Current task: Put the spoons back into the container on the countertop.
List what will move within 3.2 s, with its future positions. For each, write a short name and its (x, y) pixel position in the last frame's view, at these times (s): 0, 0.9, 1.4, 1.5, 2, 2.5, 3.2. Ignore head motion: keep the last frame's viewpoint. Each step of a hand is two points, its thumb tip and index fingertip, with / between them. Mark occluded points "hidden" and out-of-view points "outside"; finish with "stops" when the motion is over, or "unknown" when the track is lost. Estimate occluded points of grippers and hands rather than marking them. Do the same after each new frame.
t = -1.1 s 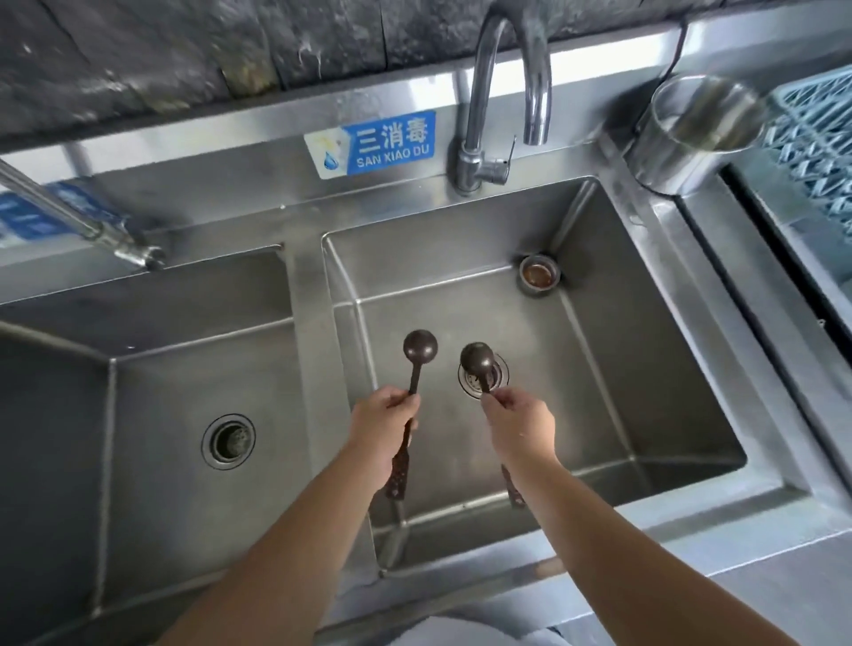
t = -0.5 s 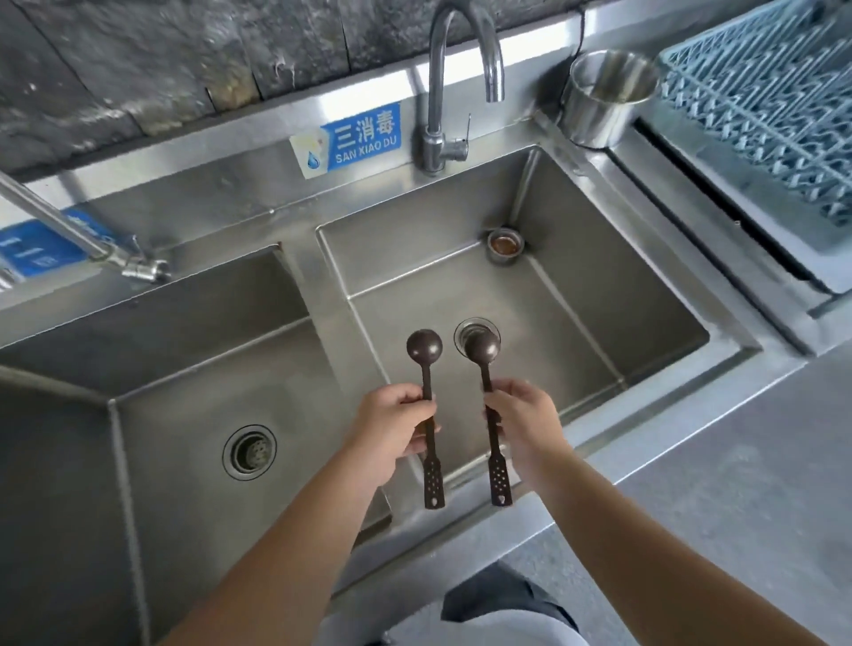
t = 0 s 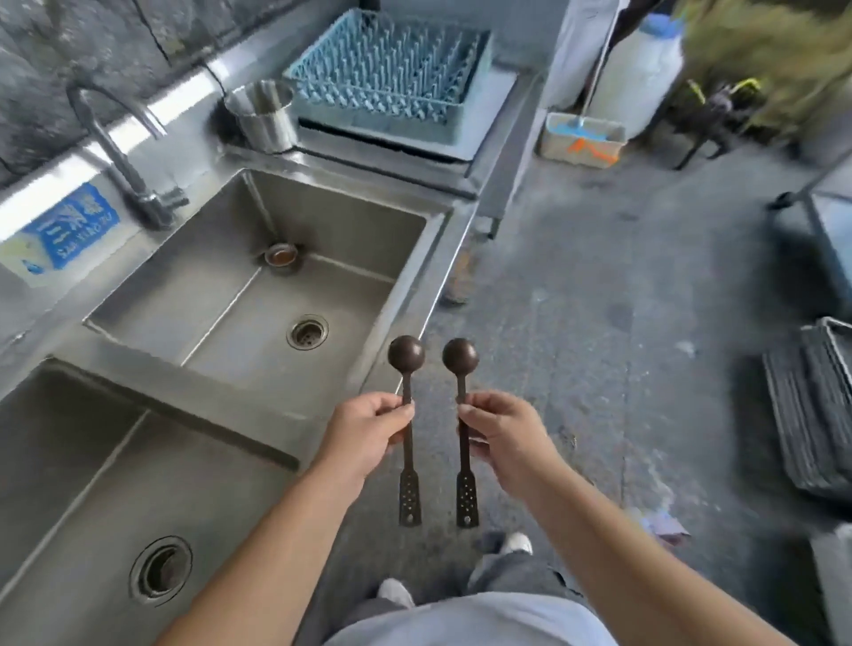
dark brown long-handled spoon: (407, 426) outside outside outside outside outside outside
dark brown long-handled spoon: (463, 428) outside outside outside outside outside outside
left hand: (413, 406)/(415, 408) outside outside outside outside outside outside
right hand: (457, 411)/(454, 412) outside outside outside unknown

